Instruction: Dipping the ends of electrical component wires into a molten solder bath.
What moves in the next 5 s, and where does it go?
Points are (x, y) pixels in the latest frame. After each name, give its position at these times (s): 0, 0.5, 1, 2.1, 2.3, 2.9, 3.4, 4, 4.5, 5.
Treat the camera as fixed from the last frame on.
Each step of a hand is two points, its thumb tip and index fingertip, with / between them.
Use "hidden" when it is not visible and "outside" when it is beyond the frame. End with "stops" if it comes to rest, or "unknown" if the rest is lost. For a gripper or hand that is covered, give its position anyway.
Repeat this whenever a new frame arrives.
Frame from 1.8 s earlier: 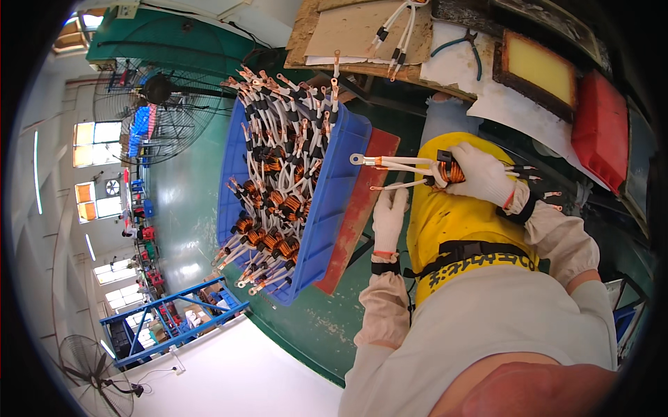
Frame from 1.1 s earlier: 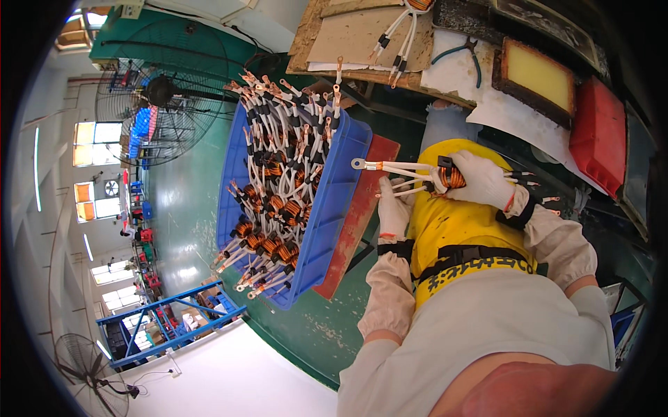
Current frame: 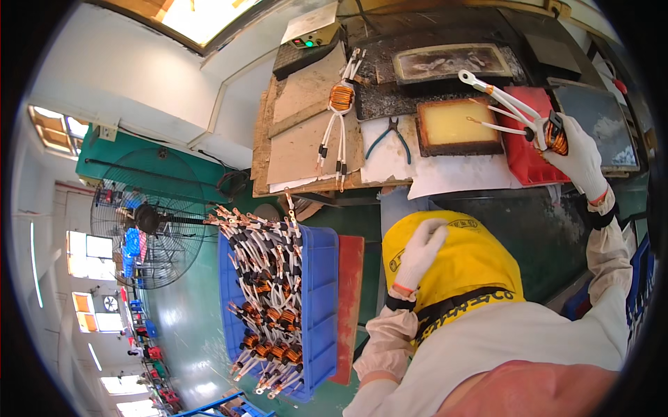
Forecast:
copper coil inductor with white leads: (553, 137) (547, 128) (545, 127) (536, 121) (536, 121) (535, 121) (534, 121) (533, 120) (538, 122) (528, 100)
left hand: (443, 230)/(442, 223) (520, 125)/(515, 101) (517, 124)/(507, 104) (512, 118)/(502, 110) (512, 119)/(503, 111) (512, 118)/(502, 112) (508, 122)/(500, 115) (508, 122)/(501, 115) (510, 122)/(501, 103) (389, 214)/(389, 206)
right hand: (551, 153)/(556, 116) (547, 143)/(547, 107) (545, 143)/(545, 107) (540, 137)/(538, 101) (539, 137)/(537, 101) (539, 136)/(535, 100) (538, 135)/(533, 102) (538, 136)/(524, 92) (542, 138)/(527, 92) (531, 113)/(522, 71)

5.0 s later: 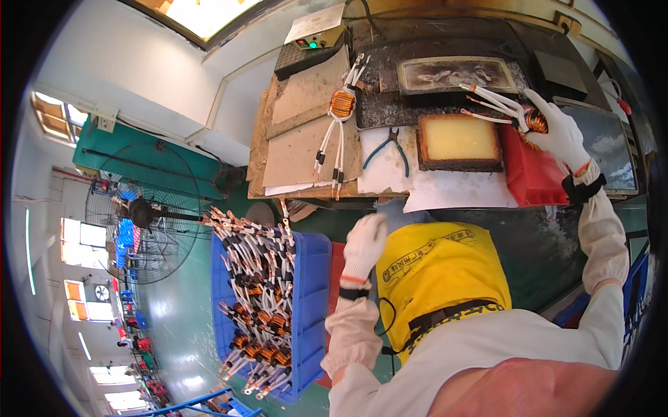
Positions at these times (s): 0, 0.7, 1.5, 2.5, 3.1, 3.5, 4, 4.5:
copper coil inductor with white leads: (532, 121) (518, 98) (516, 96) stops
left hand: (383, 226)/(384, 218) (350, 276)/(341, 264) stops
right hand: (534, 134)/(529, 91) (518, 107)/(507, 70) (515, 105)/(508, 70) (522, 102)/(508, 68) stops

